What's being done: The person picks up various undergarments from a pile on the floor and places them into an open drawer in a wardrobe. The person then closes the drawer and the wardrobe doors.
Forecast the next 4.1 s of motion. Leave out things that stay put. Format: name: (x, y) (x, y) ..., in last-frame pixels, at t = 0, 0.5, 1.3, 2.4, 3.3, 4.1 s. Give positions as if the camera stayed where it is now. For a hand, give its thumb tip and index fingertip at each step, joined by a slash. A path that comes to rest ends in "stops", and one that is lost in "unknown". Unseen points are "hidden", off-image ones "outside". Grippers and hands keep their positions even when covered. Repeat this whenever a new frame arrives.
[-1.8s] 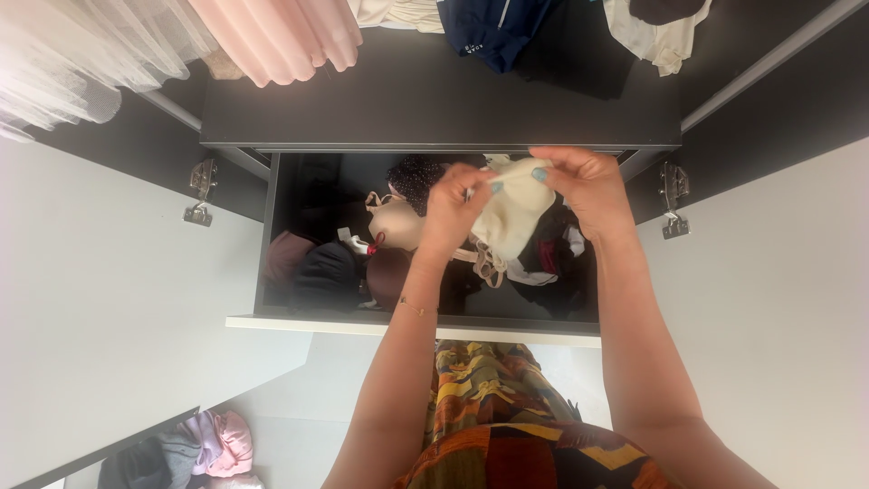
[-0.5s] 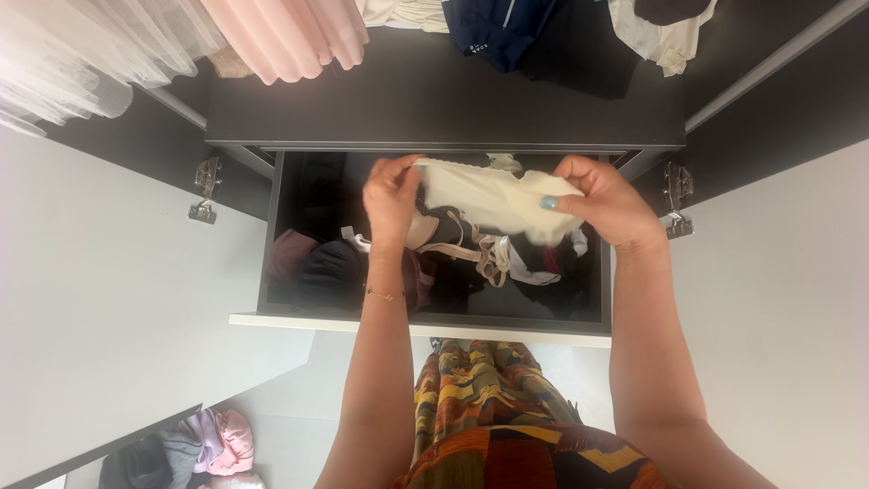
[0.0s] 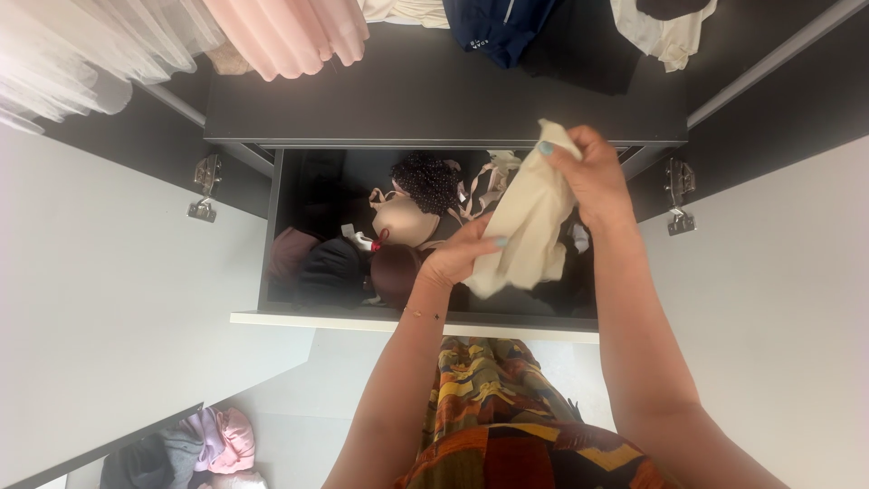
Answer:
cream underwear: (527, 217) (481, 231) (440, 175) (426, 170) stops
black underwear: (555, 235) (555, 235) (555, 235) (526, 156) (631, 199) (576, 230)
left hand: (509, 241)/(518, 214) (502, 220)/(501, 211) (438, 185)/(439, 180) (443, 220)/(435, 182) (492, 173)/(493, 178) (487, 159)/(487, 152)
right hand: (544, 146)/(558, 142) (491, 233)/(483, 189) (463, 226)/(448, 199) (517, 202)/(538, 172) (603, 157)/(600, 150) (496, 210)/(512, 153)

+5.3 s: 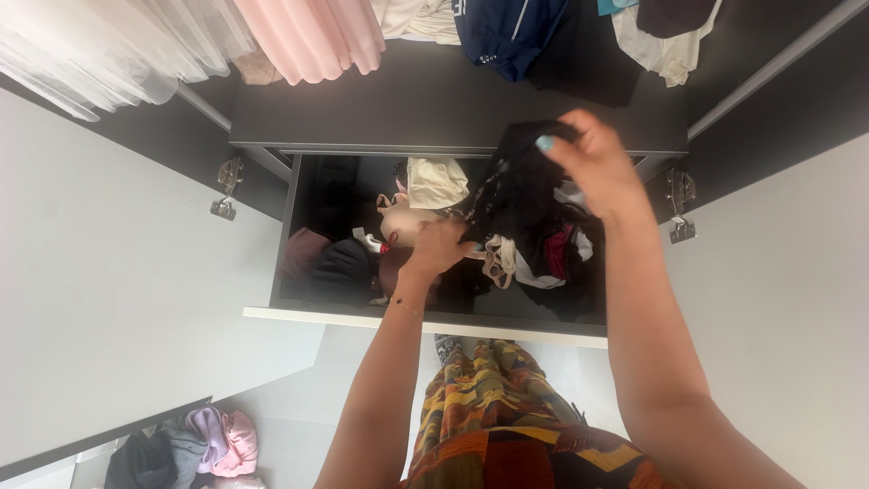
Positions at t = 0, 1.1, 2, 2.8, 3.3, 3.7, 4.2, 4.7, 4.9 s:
black underwear: (516, 183) (535, 166) (509, 208) (473, 225) (397, 186) (379, 182) stops
black lace strappy underwear: hidden hidden hidden (536, 211) (536, 211) (536, 211) (536, 211) (559, 215) (571, 201)
left hand: (475, 245)/(466, 236) (532, 235)/(528, 227) (499, 205)/(496, 200) (464, 224)/(456, 220) (388, 179)/(364, 164) (427, 216)/(425, 199) (417, 207)/(414, 193) (502, 212)/(503, 216) (508, 202)/(528, 219)
right hand: (539, 145)/(546, 131) (578, 121)/(565, 103) (540, 158)/(524, 141) (470, 221)/(487, 206) (403, 180)/(414, 179) (437, 196)/(438, 182) (466, 215)/(460, 197) (544, 210)/(553, 205) (594, 187)/(594, 180)

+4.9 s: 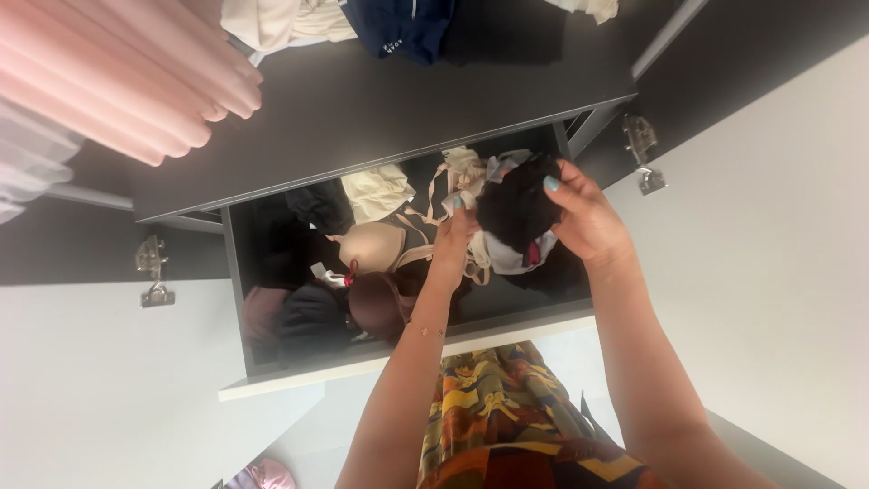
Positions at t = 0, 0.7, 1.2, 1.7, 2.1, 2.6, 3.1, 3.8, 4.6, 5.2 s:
black lace strappy underwear: (519, 202) (508, 203) (466, 213) (461, 220) (435, 216) (470, 182) (472, 218) (436, 235) (389, 229) (349, 206)
left hand: (455, 207)/(484, 213) (459, 184)/(463, 183) (430, 193)/(429, 159) (414, 204)/(411, 209) (398, 197)/(395, 187) (408, 248)/(400, 225) (422, 231)/(363, 192) (446, 239)/(440, 230) (403, 238)/(394, 229) (372, 218)/(359, 201)
right hand: (541, 178)/(538, 169) (554, 139)/(554, 124) (516, 170)/(492, 203) (469, 180)/(480, 181) (442, 233)/(438, 192) (462, 169)/(459, 154) (471, 174)/(468, 164) (467, 245)/(458, 162) (406, 248)/(405, 214) (387, 236)/(374, 223)

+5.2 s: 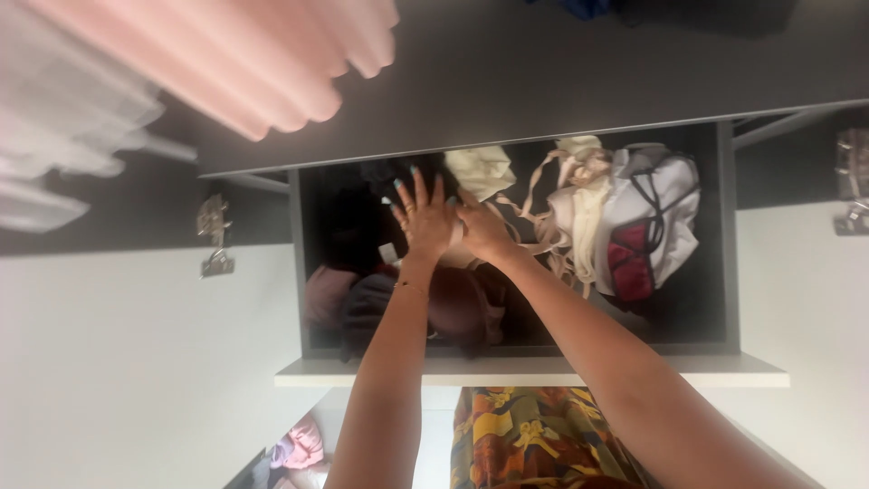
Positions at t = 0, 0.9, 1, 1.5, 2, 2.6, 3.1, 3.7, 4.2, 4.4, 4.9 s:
black lace strappy underwear: (425, 182) (405, 186) stops
pink lace bra: (581, 173) (591, 193) (606, 195) (647, 244) (819, 207) (659, 228) (676, 206) (609, 347) (423, 306) (384, 322) (389, 311)
left hand: (452, 200)/(438, 178) (576, 199)/(571, 192) (580, 197)/(576, 192) (584, 223)/(584, 213) (504, 250)/(543, 262) (638, 298)/(522, 229) (496, 274)/(503, 259) (591, 297)/(565, 277) (415, 330)/(389, 294) (376, 330)/(359, 307) (397, 328)/(372, 285)
right hand: (464, 222)/(451, 206) (593, 245)/(593, 241) (605, 237)/(605, 231) (651, 241)/(683, 159) (751, 186)/(794, 144) (673, 189)/(656, 143) (678, 177)/(691, 124) (584, 263)/(569, 247) (430, 263)/(428, 255) (398, 305)/(415, 260) (423, 330)/(392, 311)

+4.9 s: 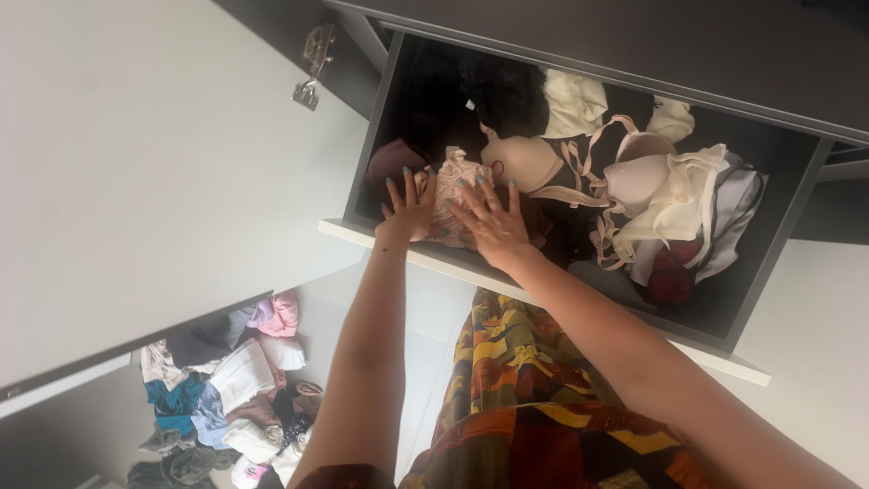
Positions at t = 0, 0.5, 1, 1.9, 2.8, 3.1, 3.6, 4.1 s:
sheer ivory bra: (682, 198) (682, 198) (716, 211) (703, 218) (714, 192) (714, 179) (658, 187) (698, 175)
left hand: (439, 226)/(431, 179) (441, 236)/(431, 172) (667, 236)/(651, 162) (664, 223)/(668, 195) (574, 151)/(594, 126) (543, 133)/(557, 106) (531, 146)/(526, 151) (658, 177)/(646, 175)
right hand: (470, 232)/(450, 203) (553, 204)/(558, 185) (727, 180)/(718, 185) (770, 203)/(813, 166) (817, 188)/(814, 153) outside/(858, 169) (786, 193)/(771, 174) (711, 169)/(693, 158)

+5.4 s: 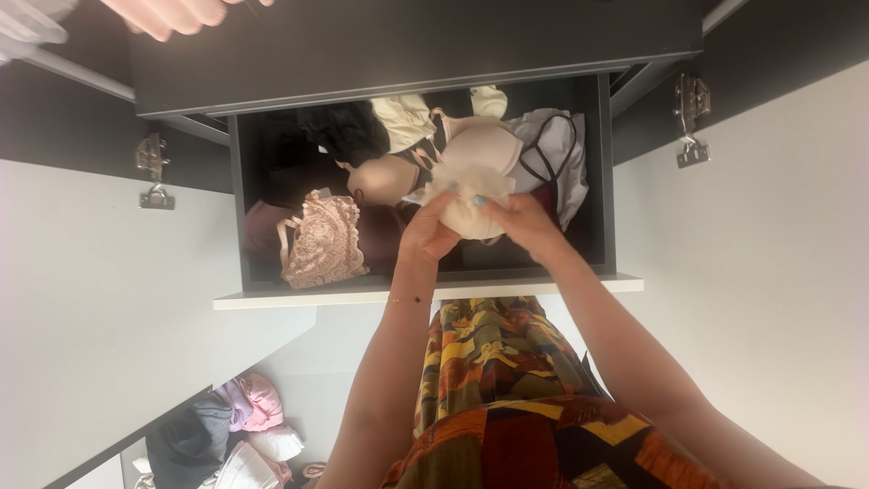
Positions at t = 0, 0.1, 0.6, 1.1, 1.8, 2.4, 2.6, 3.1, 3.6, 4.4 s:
sheer ivory bra: (470, 198) (481, 197) (600, 177) (562, 222) (541, 228) stops
burgundy bra with black straps: (543, 201) (547, 202) (561, 206) (577, 164) (547, 154) (432, 144) (395, 158) (253, 174) (189, 192) (252, 165)
left hand: (458, 187)/(460, 180) (474, 193)/(470, 182) (547, 240)/(539, 207) (482, 150)/(485, 151) (460, 108)/(462, 121) (450, 153)/(447, 157) (447, 150)/(446, 147) (391, 139)/(379, 139) (411, 193)/(399, 156) (335, 163)/(382, 157)
right hand: (472, 202)/(475, 214) (490, 206)/(514, 183) (596, 172)/(613, 155) (562, 220)/(567, 192) (490, 190)/(499, 172) (495, 142)/(502, 86) (444, 214)/(442, 108) (398, 148)/(397, 134) (369, 134)/(375, 138) (398, 188)/(359, 187)

